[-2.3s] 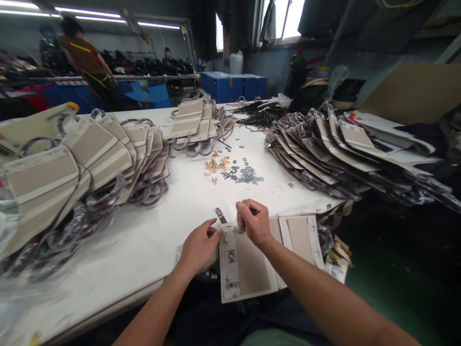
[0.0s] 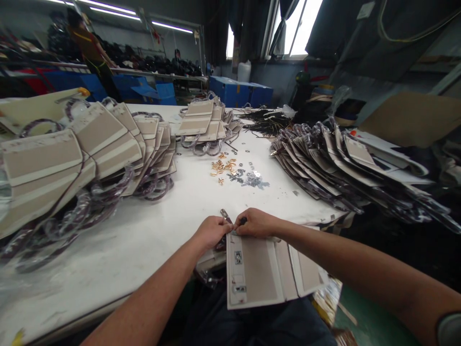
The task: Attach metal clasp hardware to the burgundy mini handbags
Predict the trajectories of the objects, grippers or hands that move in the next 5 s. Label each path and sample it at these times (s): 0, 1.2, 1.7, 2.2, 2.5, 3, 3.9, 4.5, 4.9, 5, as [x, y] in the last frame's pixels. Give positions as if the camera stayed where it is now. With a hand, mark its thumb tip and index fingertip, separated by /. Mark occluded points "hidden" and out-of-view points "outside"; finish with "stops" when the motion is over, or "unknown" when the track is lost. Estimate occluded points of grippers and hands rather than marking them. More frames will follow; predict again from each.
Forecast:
tape-wrapped hand tool: [243, 221] [246, 229] [271, 235] [269, 230] [270, 233] [271, 238] [245, 228] [262, 206] [261, 217] [260, 218]
right hand: [238, 231]/[235, 233] [243, 238]/[237, 234] [241, 235]/[239, 236] [240, 232]/[239, 232] [241, 232]/[238, 232] [242, 233]/[238, 233] [240, 234]/[238, 234] [245, 208]/[248, 215] [276, 189]/[274, 206] [276, 189]/[274, 206]

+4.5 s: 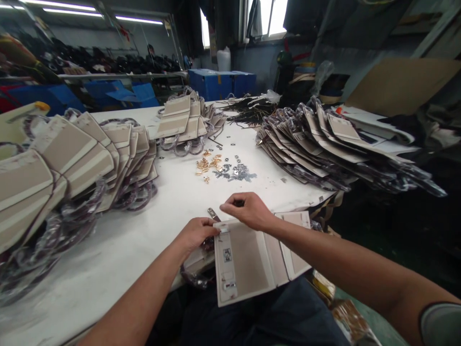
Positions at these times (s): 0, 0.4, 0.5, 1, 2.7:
tape-wrapped hand tool: [240, 204] [241, 215] [240, 216] [227, 213] [215, 217]
right hand: [222, 209]/[227, 215] [253, 184]/[253, 201] [253, 184]/[253, 201] [213, 205]/[226, 222] [201, 217]/[215, 229]

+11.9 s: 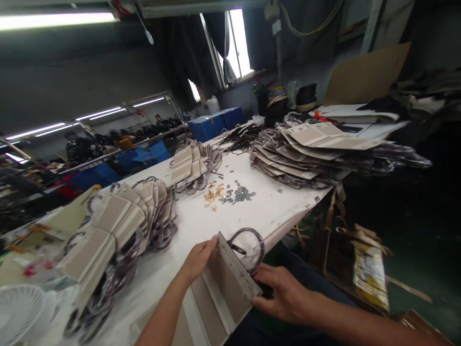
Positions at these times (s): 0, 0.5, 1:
beige handbag panel with burgundy handles: [205, 303] [215, 282] [199, 284]
left hand: [217, 237]/[221, 247] [222, 240]/[224, 236] [235, 236]/[233, 230]
right hand: [255, 302]/[247, 294] [260, 296]/[258, 297] [252, 300]/[244, 299]

